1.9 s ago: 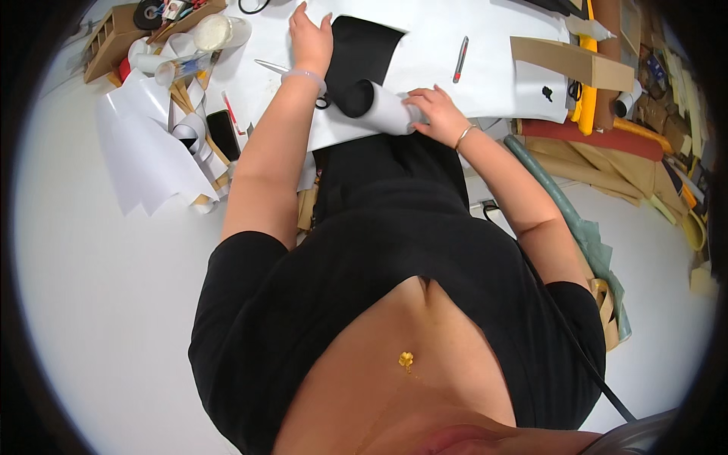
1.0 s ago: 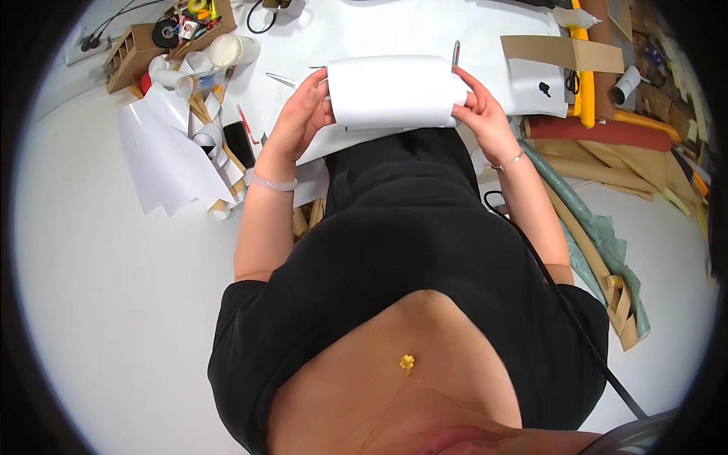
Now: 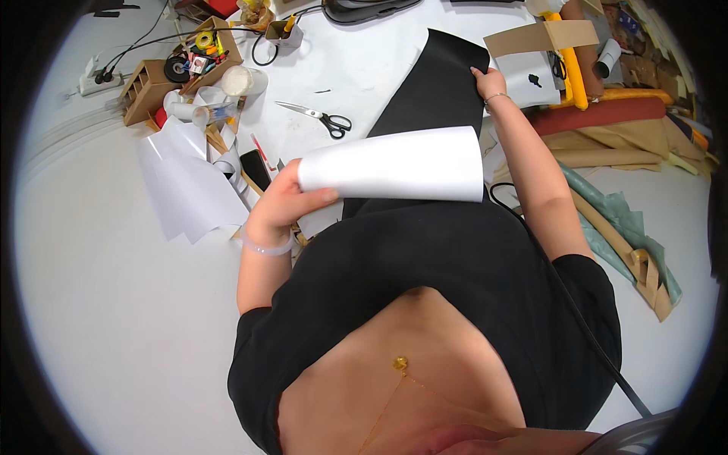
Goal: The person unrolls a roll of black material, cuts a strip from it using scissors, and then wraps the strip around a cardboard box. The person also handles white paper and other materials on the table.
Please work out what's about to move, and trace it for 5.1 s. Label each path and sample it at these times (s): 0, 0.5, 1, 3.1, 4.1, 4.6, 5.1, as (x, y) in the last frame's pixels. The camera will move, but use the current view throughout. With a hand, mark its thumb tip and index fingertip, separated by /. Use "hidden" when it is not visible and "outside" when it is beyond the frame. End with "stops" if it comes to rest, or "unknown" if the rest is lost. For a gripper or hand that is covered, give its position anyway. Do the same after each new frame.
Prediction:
black sheet with white backing: (415, 134) (363, 127) (381, 104) (439, 79) (486, 146) (500, 195) (439, 217)
left hand: (334, 195)/(345, 170) (328, 179)/(327, 159) (295, 107)/(330, 103) (336, 110)/(352, 110) (487, 213)/(478, 200) (510, 256)/(496, 218) (485, 326)/(489, 293)
right hand: (470, 68)/(478, 74) (450, 47)/(430, 65) (435, 122)/(436, 105) (475, 107)/(466, 87) (542, 102)/(538, 95) (495, 138)/(481, 111) (364, 95)/(368, 97)

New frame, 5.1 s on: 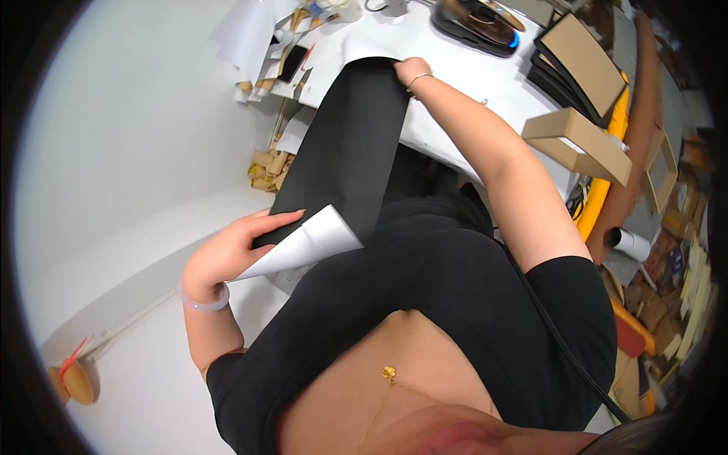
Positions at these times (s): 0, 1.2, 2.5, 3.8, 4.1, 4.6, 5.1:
black sheet with white backing: (344, 159) (230, 208) hidden (460, 127) (456, 139) (458, 143) (456, 154)
large black-handled scissors: hidden (364, 65) (525, 196) (492, 201) (488, 211) (487, 221) (486, 207)
left hand: (273, 247)/(302, 217) (189, 317)/(195, 306) unknown
right hand: (393, 65)/(397, 72) (371, 87)/(376, 85) (490, 207)/(491, 208) (479, 225)/(485, 236) (477, 247)/(484, 252) (473, 256)/(478, 260) (477, 237)/(475, 246)

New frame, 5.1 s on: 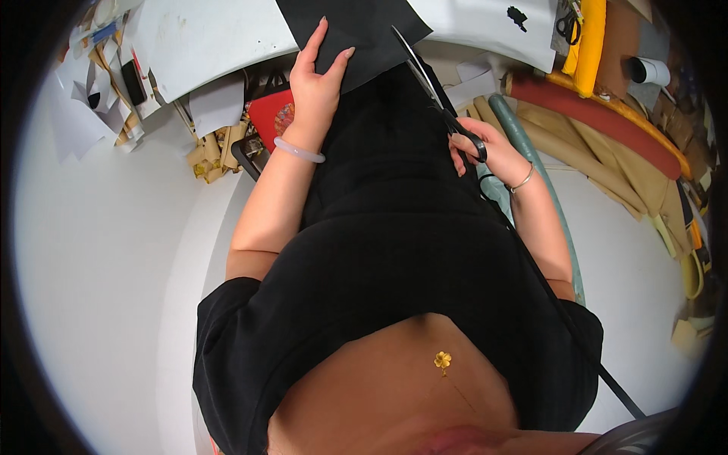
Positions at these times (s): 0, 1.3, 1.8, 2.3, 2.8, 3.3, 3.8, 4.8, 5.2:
black sheet with white backing: (355, 32) (346, 38) (347, 41) (351, 48) (352, 54) (354, 57) (357, 60) (348, 55) (348, 52)
large black-handled scissors: (439, 102) (436, 107) (432, 103) (432, 113) (421, 105) (420, 102) (419, 98) (403, 81) (400, 77)
left hand: (351, 53)/(327, 23) (340, 56)/(315, 29) (344, 64)/(319, 34) (348, 74)/(327, 45) (352, 83)/(330, 52) (358, 91)/(333, 60) (360, 98)/(333, 65) (363, 111)/(336, 74) (363, 112)/(335, 75)
right hand: (449, 137)/(453, 147) (444, 149)/(454, 153) (438, 143)/(453, 147) (437, 150)/(451, 153) (428, 135)/(440, 143) (424, 135)/(437, 140) (425, 132)/(437, 135) (404, 109)/(418, 119) (398, 107)/(410, 118)

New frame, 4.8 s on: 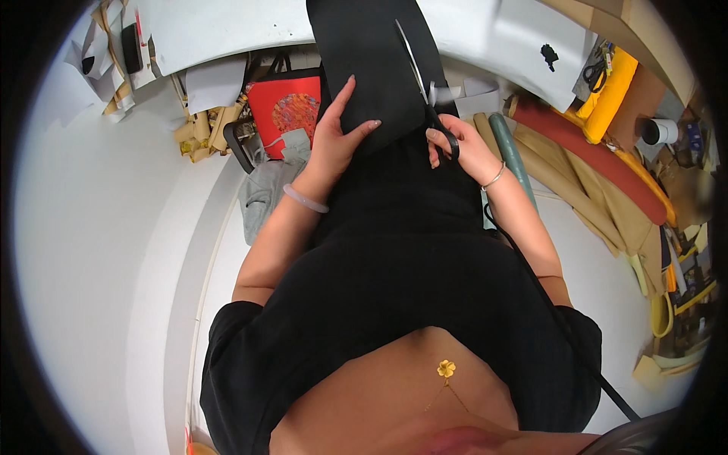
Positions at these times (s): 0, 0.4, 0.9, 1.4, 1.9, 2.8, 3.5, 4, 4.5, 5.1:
black sheet with white backing: (373, 61) (374, 57) (373, 52) (372, 55) (381, 26) (381, 13) (391, 36) (390, 29) (389, 52) (385, 53)
large black-handled scissors: (427, 102) (424, 96) (422, 95) (418, 77) (421, 75) (428, 86) (431, 75) (428, 71) stops
left hand: (377, 125)/(356, 79) (377, 126)/(355, 79) (379, 132)/(358, 84) (376, 143)/(361, 94) (356, 17)/outside (337, 24)/(339, 1) (366, 150)/(379, 128) (376, 114)/(374, 92) (378, 120)/(377, 85) (375, 120)/(373, 85)
right hand: (422, 133)/(433, 144) (416, 128)/(424, 141) (413, 125)/(417, 133) (413, 104)/(414, 117) (415, 106)/(421, 116) (418, 131)/(438, 134) (423, 114)/(427, 117) (421, 99)/(427, 106) (419, 105)/(430, 104) (423, 105)/(432, 103)

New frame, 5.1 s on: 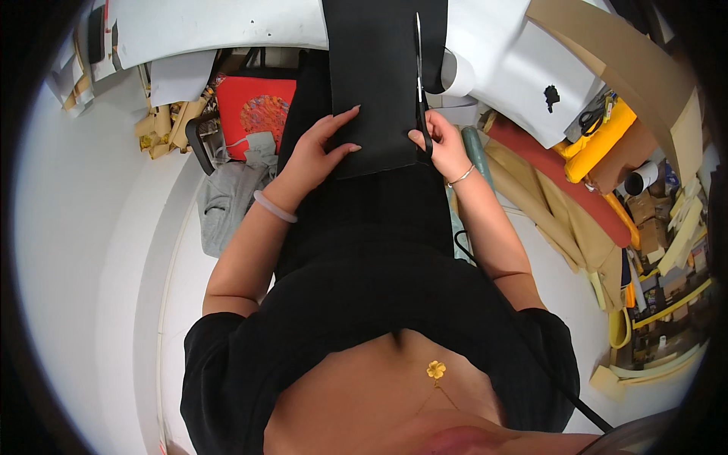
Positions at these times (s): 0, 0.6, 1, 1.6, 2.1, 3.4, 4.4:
black sheet with white backing: (378, 71) (377, 72) (372, 69) (369, 69) (381, 56) (380, 40) (383, 41)
large black-handled scissors: (420, 91) (417, 93) (411, 86) (407, 79) (409, 77) stops
left hand: (355, 147)/(358, 108) (352, 151)/(354, 110) (349, 154)/(352, 115) (347, 162)/(351, 122) (352, 87)/(365, 57) (374, 73)/outside (383, 11)/outside
right hand: (408, 134)/(418, 131) (401, 135)/(414, 134) (395, 131)/(411, 130) (391, 121)/(406, 123) (391, 119)/(413, 123) (390, 129)/(407, 126) (395, 126)/(411, 125)

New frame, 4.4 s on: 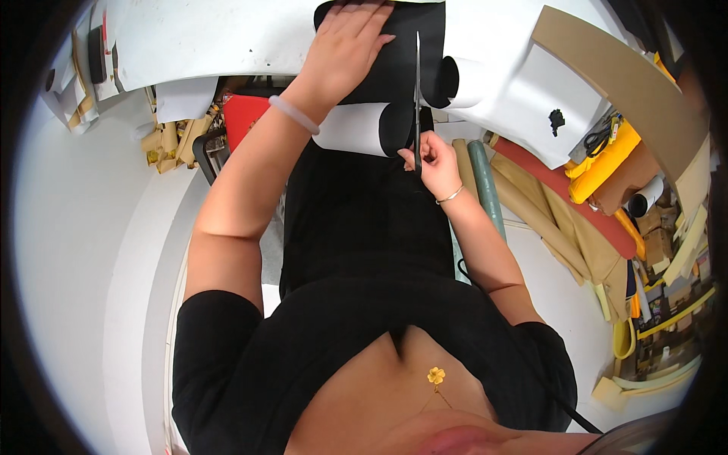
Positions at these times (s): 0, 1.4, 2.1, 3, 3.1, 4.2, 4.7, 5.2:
black sheet with white backing: (384, 71) (379, 55) (378, 59) (370, 52) (369, 48) (372, 50) (375, 52) (367, 43)
large black-handled scissors: (417, 105) (410, 94) (408, 98) (410, 91) (409, 90) (403, 82) (404, 85) (406, 88)
left hand: (385, 38)/(383, 11) outside (363, 8)/outside outside outside outside outside outside
right hand: (398, 154)/(414, 152) (390, 144)/(408, 143) (388, 145)/(404, 143) (390, 136)/(407, 137) (391, 139)/(407, 139) (383, 131)/(403, 130) (384, 129)/(404, 131) (389, 130)/(408, 133)

